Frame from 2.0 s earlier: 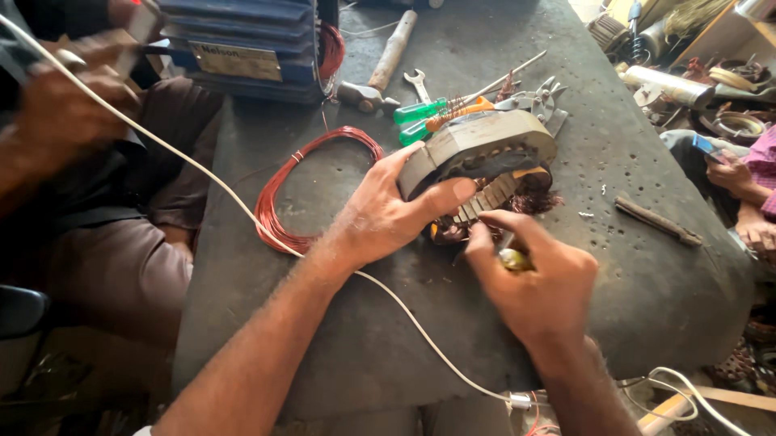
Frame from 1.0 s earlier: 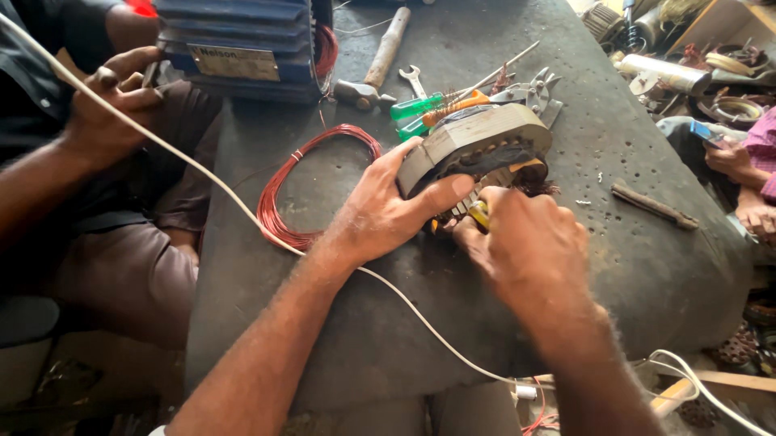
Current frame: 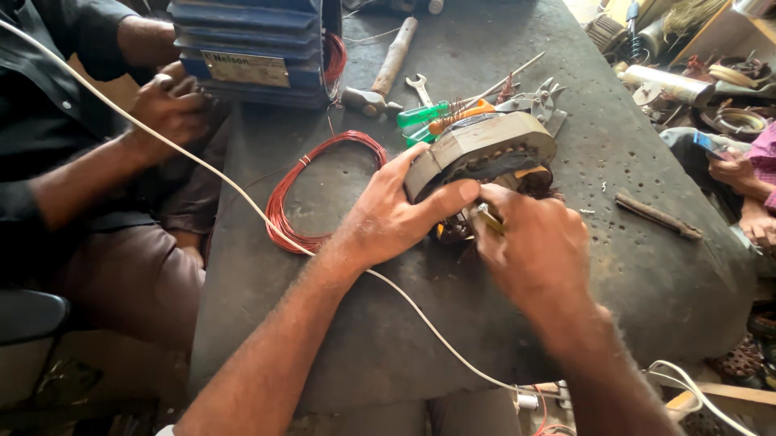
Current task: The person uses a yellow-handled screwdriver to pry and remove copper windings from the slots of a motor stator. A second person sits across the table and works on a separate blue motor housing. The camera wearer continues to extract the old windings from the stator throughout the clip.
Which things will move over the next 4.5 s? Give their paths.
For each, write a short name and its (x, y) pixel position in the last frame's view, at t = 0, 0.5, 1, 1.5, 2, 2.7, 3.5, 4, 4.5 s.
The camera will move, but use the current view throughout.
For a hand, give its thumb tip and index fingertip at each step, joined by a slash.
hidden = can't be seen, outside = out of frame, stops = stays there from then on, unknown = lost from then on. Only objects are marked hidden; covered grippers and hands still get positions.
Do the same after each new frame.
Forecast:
yellow-handled screwdriver: (489, 219) (500, 209) (490, 226) (461, 223) (493, 232) (545, 245) (507, 251) (524, 246) (506, 249)
left hand: (471, 192)/(470, 161) (471, 194)/(471, 162) (469, 183)/(466, 150) (468, 183)/(468, 153) (468, 181)/(466, 151) (461, 185)/(461, 148) (464, 188)/(463, 159) (463, 188)/(462, 160) (459, 189)/(469, 155)
right hand: (474, 215)/(482, 192) (485, 194)/(491, 178) (461, 213)/(482, 185) (479, 227)/(472, 204) (473, 194)/(487, 198) (515, 213)/(520, 195) (476, 238)/(477, 213) (488, 216)/(492, 197) (473, 223)/(474, 192)

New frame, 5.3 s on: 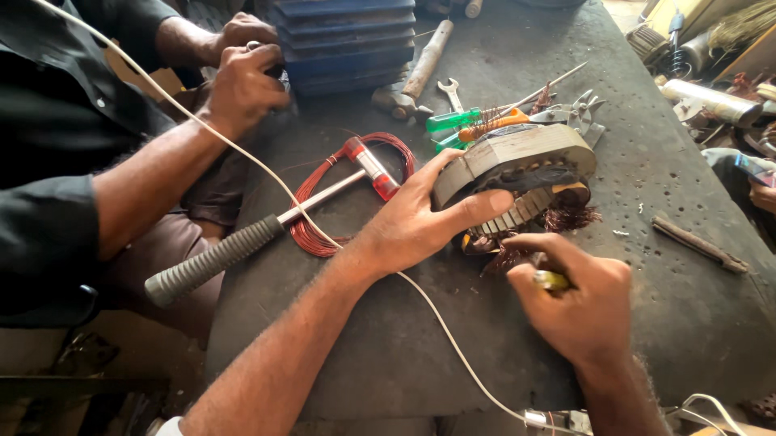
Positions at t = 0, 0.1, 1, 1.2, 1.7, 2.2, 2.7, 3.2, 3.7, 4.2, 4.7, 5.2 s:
yellow-handled screwdriver: (547, 279) (539, 277) (539, 273) (548, 270) (582, 262) (571, 262) (566, 266) (585, 270) (542, 269) (533, 278) (549, 263) (626, 289)
left hand: (499, 203)/(497, 164) (501, 202)/(496, 164) (501, 202)/(498, 165) (499, 202)/(496, 164) (501, 202)/(496, 168) (503, 204)/(502, 164) (500, 204)/(505, 173) (497, 210)/(503, 168) (492, 213)/(506, 173) (495, 205)/(508, 174) (496, 203)/(474, 124) (493, 197)/(466, 124)
right hand: (519, 264)/(515, 238) (509, 265)/(509, 237) (512, 261)/(517, 241) (518, 248)/(524, 233) (541, 234)/(547, 218) (533, 235)/(537, 219) (529, 235)/(533, 218) (548, 230)/(557, 207) (515, 240)/(528, 207) (498, 258)/(511, 215) (519, 237)/(528, 206) (594, 238)/(565, 230)

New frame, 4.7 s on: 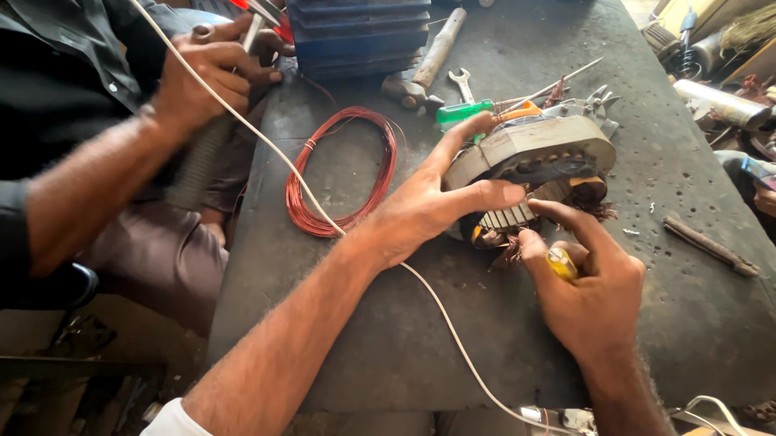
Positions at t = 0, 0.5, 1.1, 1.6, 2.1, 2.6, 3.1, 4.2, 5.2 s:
yellow-handled screwdriver: (559, 262) (638, 290) (591, 281) (577, 279) (577, 278) (588, 269) (573, 266) (579, 256) (594, 274)
left hand: (512, 197)/(489, 117) (509, 191)/(480, 117) (515, 195)/(501, 143) (515, 196)/(507, 150) (516, 196)/(507, 152) (514, 201)/(496, 131) (515, 197)/(505, 143) (514, 195)/(513, 145) (517, 194)/(485, 107)
right hand: (529, 234)/(540, 203) (607, 238)/(577, 228) (561, 235)/(576, 255) (544, 236)/(563, 253) (544, 238)/(564, 246) (554, 231)/(582, 241) (542, 229)/(562, 237) (546, 222)/(573, 231) (569, 228)/(588, 235)

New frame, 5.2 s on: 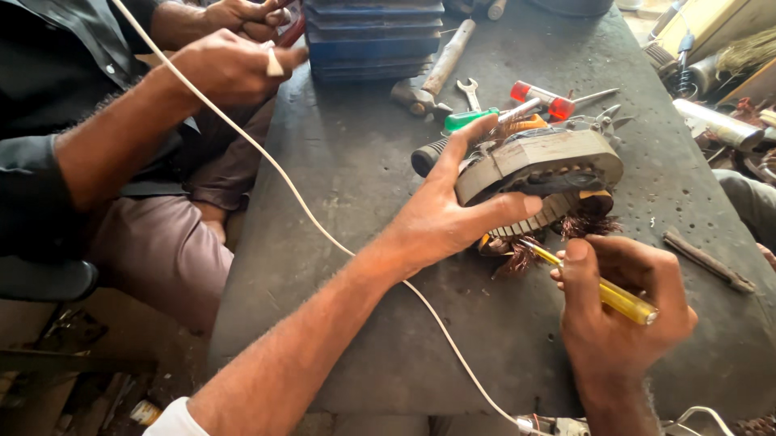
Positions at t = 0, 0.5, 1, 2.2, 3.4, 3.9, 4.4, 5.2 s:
yellow-handled screwdriver: (600, 288) (602, 282) (595, 280) (639, 284) (602, 273) (607, 270) (610, 278) (590, 266)
right hand: (577, 241)/(595, 249) (575, 242)/(602, 234) (571, 250)/(610, 234) (610, 245)/(642, 248) (570, 236)/(608, 242) (578, 240)/(594, 252) (580, 235)/(579, 242) (545, 242)/(560, 228)

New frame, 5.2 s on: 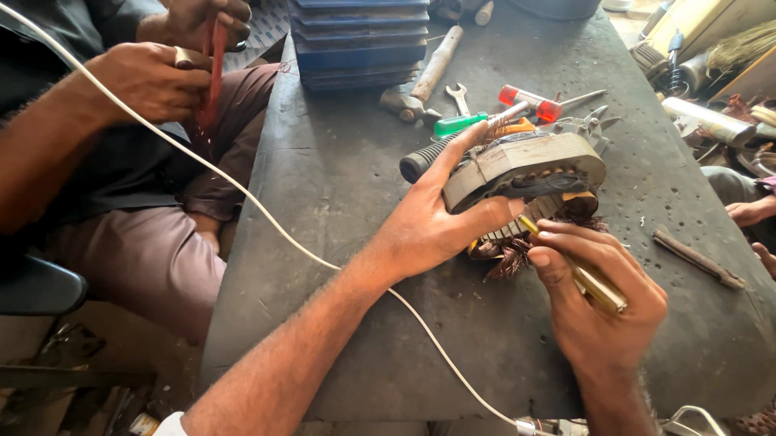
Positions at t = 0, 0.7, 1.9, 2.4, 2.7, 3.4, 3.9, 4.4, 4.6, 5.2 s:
yellow-handled screwdriver: (580, 271) (590, 272) (609, 284) (600, 292) (585, 282) (577, 279) (569, 274) (567, 268) (565, 265) (607, 280)
motor stator with copper windings: (524, 193) (536, 188) (543, 192) (532, 194) (532, 194) (532, 194) (531, 194) (524, 196) stops
left hand: (512, 210)/(487, 125) (528, 244)/(494, 120) (531, 211)/(540, 207) (521, 208)/(499, 186) (500, 182)/(449, 120) (475, 159)/(454, 129) (455, 145)/(471, 149) (459, 131)/(504, 161) (460, 133)/(507, 155) (465, 137)/(465, 118)
right hand: (535, 248)/(550, 233) (558, 246)/(581, 231) (580, 252)/(601, 244) (574, 255)/(606, 243) (552, 252)/(577, 245) (546, 250)/(557, 242) (535, 252)/(547, 236) (528, 254)/(545, 235) (526, 257)/(541, 235) (589, 243)/(592, 239)

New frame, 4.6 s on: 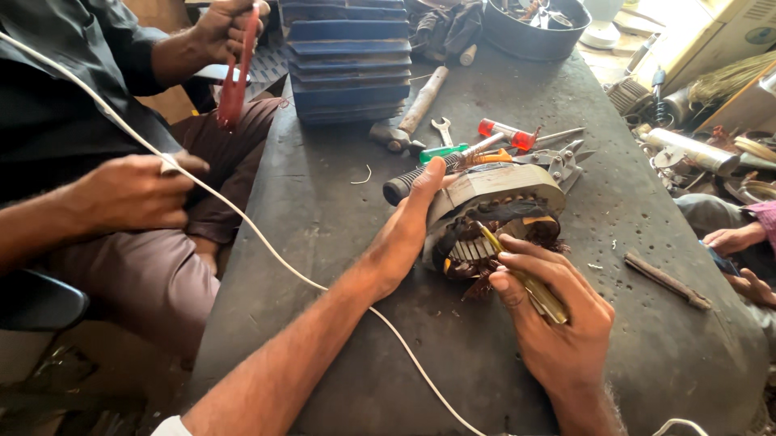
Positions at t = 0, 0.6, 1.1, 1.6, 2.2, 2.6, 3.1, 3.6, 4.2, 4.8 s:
yellow-handled screwdriver: (530, 281) (569, 295) (561, 297) (568, 290) (555, 291) (552, 291) (542, 280) (537, 285) (523, 289) (546, 291)
left hand: (430, 163)/(479, 180) (436, 166)/(441, 148) (437, 170)/(462, 158) (437, 169)/(457, 157) (436, 170)/(458, 162) (437, 171)/(464, 154) (442, 175)/(481, 158) (446, 173)/(484, 154) (446, 172)/(487, 159) (452, 178)/(469, 147)
right hand: (495, 275)/(508, 254) (552, 260)/(555, 257) (537, 259)/(547, 261) (548, 256)/(551, 256) (532, 259)/(539, 260) (526, 257)/(534, 256) (518, 253)/(538, 242) (501, 261)/(520, 250) (485, 281)/(499, 255) (505, 265)/(519, 253)

